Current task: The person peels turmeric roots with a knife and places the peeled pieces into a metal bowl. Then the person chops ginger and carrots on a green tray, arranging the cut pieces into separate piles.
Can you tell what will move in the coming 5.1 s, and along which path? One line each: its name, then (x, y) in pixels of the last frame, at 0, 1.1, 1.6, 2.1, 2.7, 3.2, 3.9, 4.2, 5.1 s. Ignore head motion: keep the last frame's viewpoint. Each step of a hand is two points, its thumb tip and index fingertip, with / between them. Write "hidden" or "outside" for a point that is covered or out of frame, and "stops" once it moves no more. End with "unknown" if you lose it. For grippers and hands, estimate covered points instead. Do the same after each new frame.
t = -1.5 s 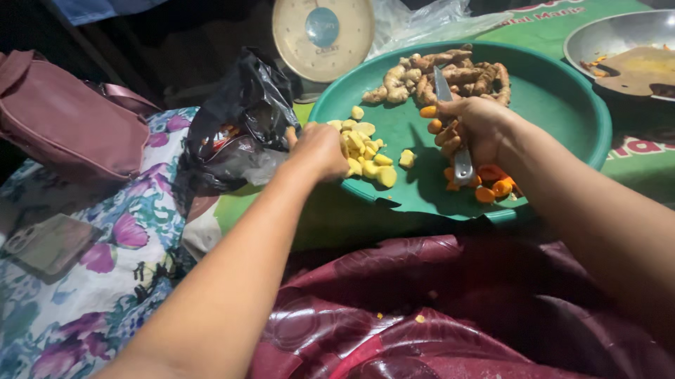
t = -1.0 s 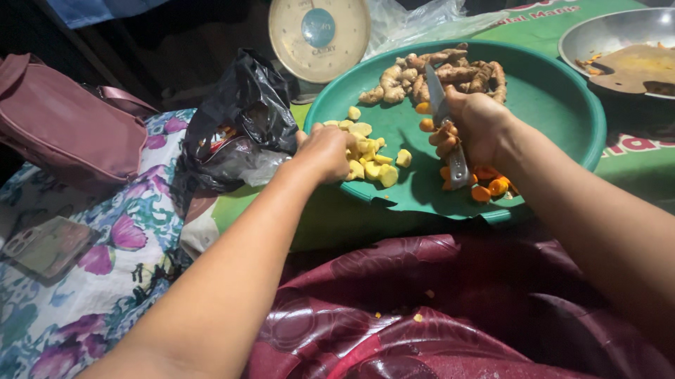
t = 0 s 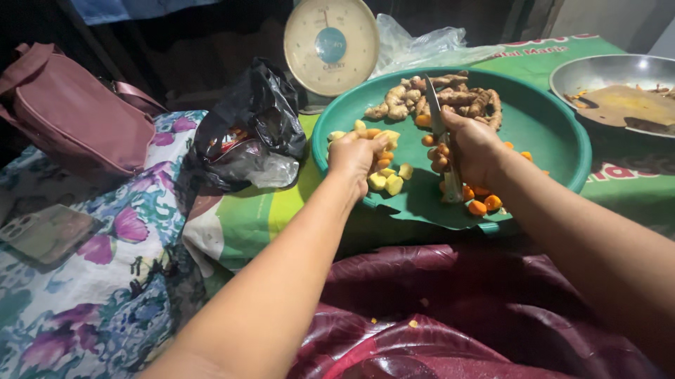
small kitchen knife: (442, 135) (413, 138) (375, 121) (369, 119) (371, 116) (410, 136) (411, 160) (423, 149) (377, 103)
piece of ginger root: (382, 140) (371, 124) (370, 130) (374, 139) (378, 145) hidden hidden hidden hidden
pile of yellow ginger slices: (378, 164) (378, 164) (378, 164) (378, 164) (378, 164) (378, 164) (373, 158) (364, 158) (354, 139)
left hand: (386, 138)/(384, 134) (370, 127)/(363, 126) (370, 129)/(367, 127) (373, 139)/(373, 132) (385, 153)/(390, 145) (346, 137)/(350, 125) (368, 172)/(363, 129) (372, 152)/(372, 130) (362, 146)/(365, 131)
right hand: (446, 110)/(428, 125) (402, 116)/(399, 125) (384, 128)/(377, 105) (379, 126)/(382, 130) (380, 119)/(383, 141) (406, 97)/(386, 120) (383, 180)/(399, 178) (398, 156)/(396, 146) (371, 117)/(387, 114)

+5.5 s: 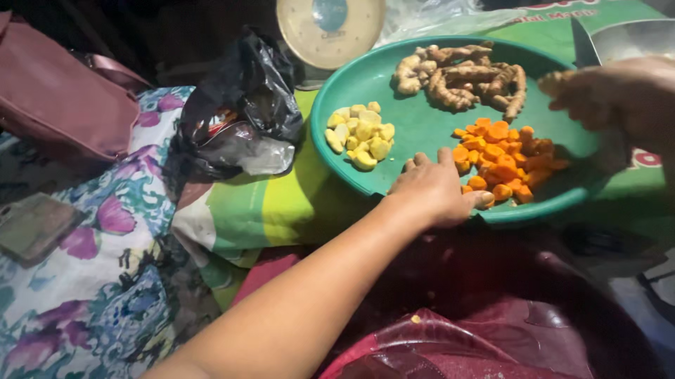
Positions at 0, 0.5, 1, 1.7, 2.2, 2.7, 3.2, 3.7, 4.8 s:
small kitchen knife: (597, 89) (487, 151) (460, 160) (498, 147) (557, 128) (612, 144) (655, 156) outside (629, 172)
piece of ginger root: (555, 83) (447, 135) (378, 150) (382, 149) (387, 152) (391, 155) hidden hidden hidden
metal bowl with peelings: (638, 44) (638, 44) (638, 44) (638, 44) (638, 44) (638, 44) outside outside (564, 95)
small wooden cutting board: (652, 88) (652, 88) (652, 88) (652, 88) (652, 88) (652, 88) (652, 88) (674, 111) (536, 121)
left hand: (484, 196)/(439, 151) (434, 121)/(431, 134) (378, 136)/(381, 128) (376, 132)/(380, 128) (384, 135)/(387, 128) (393, 135)/(395, 130) (514, 75)/(502, 93) (568, 88)/(558, 91) (396, 117)/(393, 122)
right hand: (562, 86)/(556, 98) (452, 144)/(455, 143) (447, 132)/(428, 139) (509, 118)/(477, 117) (557, 110)/(521, 116) (616, 111)/(600, 115) (657, 130)/(655, 130) outside (594, 147)/(588, 161)

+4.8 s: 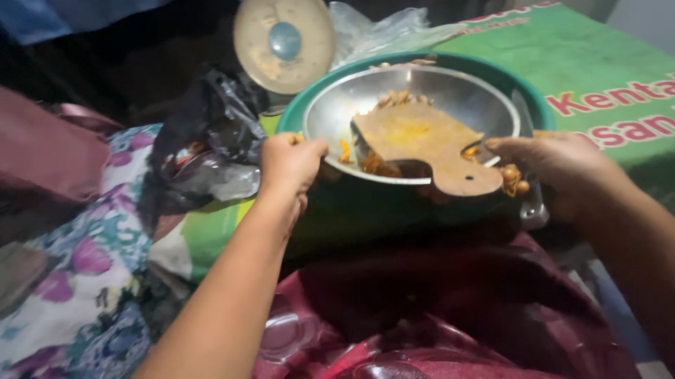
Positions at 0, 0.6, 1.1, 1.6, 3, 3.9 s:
small kitchen knife: (528, 163) (459, 106) (391, 165) (513, 88) (343, 163) (341, 167)
metal bowl with peelings: (411, 124) (338, 168) (329, 168) (336, 167) stops
small wooden cutting board: (420, 140) (345, 180) (317, 182) (453, 80) (454, 124) (454, 124)
left hand: (323, 147)/(321, 153) (273, 143)/(262, 140) (304, 161)/(295, 145) (316, 152)/(314, 147) (324, 150)/(331, 141) (329, 154)/(332, 150)
right hand: (496, 146)/(496, 159) (435, 152)/(448, 143) (355, 208)/(364, 163) (475, 127)/(488, 69) (345, 175)/(340, 153) (343, 174)/(336, 166)

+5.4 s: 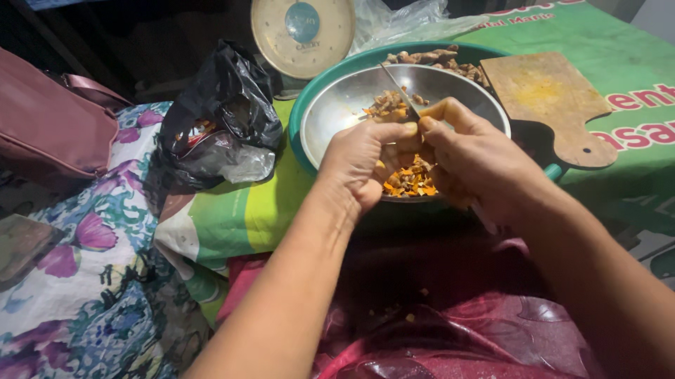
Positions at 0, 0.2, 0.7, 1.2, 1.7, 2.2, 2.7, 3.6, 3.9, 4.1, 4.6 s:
small kitchen knife: (422, 121) (445, 143) (428, 149) (410, 128) (429, 143) (430, 138) (427, 132) (432, 162) (403, 131) (406, 134) (402, 128)
piece of ginger root: (407, 139) (410, 129) (392, 128) (394, 135) (391, 127) (396, 129) (406, 132) (389, 120) stops
left hand: (403, 130)/(407, 123) (397, 122)/(399, 114) (387, 119)/(391, 110) (394, 118)/(396, 113) (386, 109)/(392, 102) (390, 111)/(397, 107) (399, 119)/(404, 113) (375, 123)/(382, 108) (377, 124)/(385, 102) (380, 123)/(388, 104) (381, 120)/(392, 103)
right hand: (428, 119)/(421, 132) (445, 116)/(427, 129) (428, 136)/(409, 118) (417, 133)/(404, 122) (434, 144)/(416, 114) (427, 132)/(410, 104) (425, 127)/(414, 121) (427, 145)/(408, 131) (414, 143)/(403, 122) (406, 140)/(398, 126) (407, 139)/(391, 123)

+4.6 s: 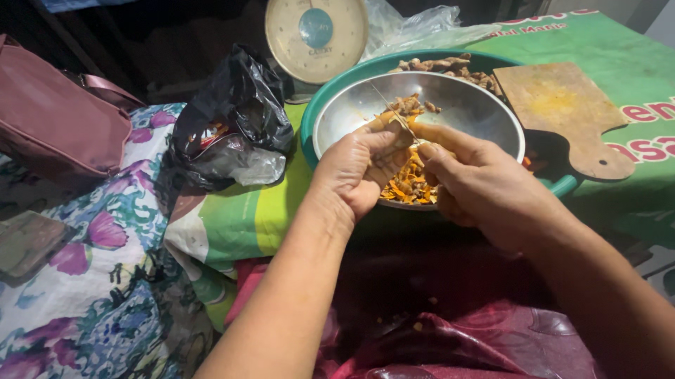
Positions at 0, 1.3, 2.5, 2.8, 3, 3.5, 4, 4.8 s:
small kitchen knife: (413, 137) (432, 141) (411, 143) (413, 141) (414, 133) (414, 137) (419, 131) (454, 155)
piece of ginger root: (399, 128) (413, 139) (388, 125) (390, 121) (398, 126) (395, 122) (404, 129) (395, 133)
left hand: (392, 128)/(403, 111) (409, 135)/(417, 116) (387, 127)/(390, 110) (386, 125)/(390, 110) (394, 127)/(401, 108) (390, 123)/(396, 114) (406, 128)/(409, 115) (390, 127)/(392, 112)
right hand: (419, 148)/(402, 131) (436, 140)/(415, 133) (424, 156)/(406, 130) (423, 156)/(406, 134) (422, 144)/(411, 138) (420, 153)/(401, 132) (423, 136)/(414, 133) (451, 127)/(439, 143)

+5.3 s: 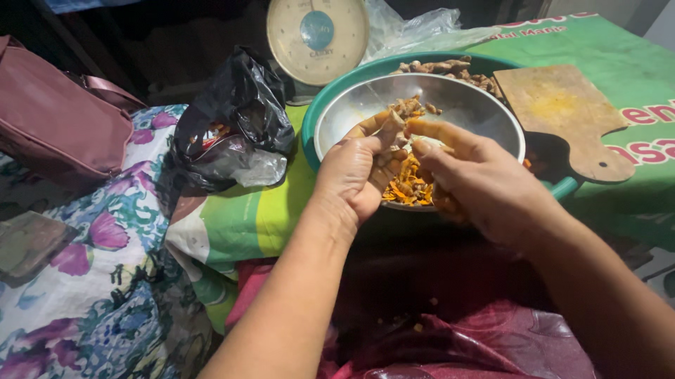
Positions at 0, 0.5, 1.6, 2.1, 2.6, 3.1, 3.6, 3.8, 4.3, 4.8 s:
small kitchen knife: (411, 142) (404, 134) (423, 141) (457, 152) (448, 150) (411, 140) (415, 125) stops
piece of ginger root: (391, 131) (392, 139) (403, 135) (395, 133) (400, 129) (390, 126) (403, 124) stops
left hand: (387, 137)/(390, 116) (391, 140)/(392, 123) (406, 133)/(397, 128) (387, 130)/(391, 119) (388, 134)/(392, 120) (384, 135)/(389, 117) (397, 127)/(405, 113) stops
right hand: (421, 151)/(405, 131) (407, 143)/(397, 136) (422, 128)/(415, 132) (450, 114)/(430, 149) (444, 136)/(428, 136) (416, 153)/(401, 128) (421, 133)/(411, 127) (416, 139)/(400, 121) (427, 141)/(411, 125) (422, 140)/(410, 125)

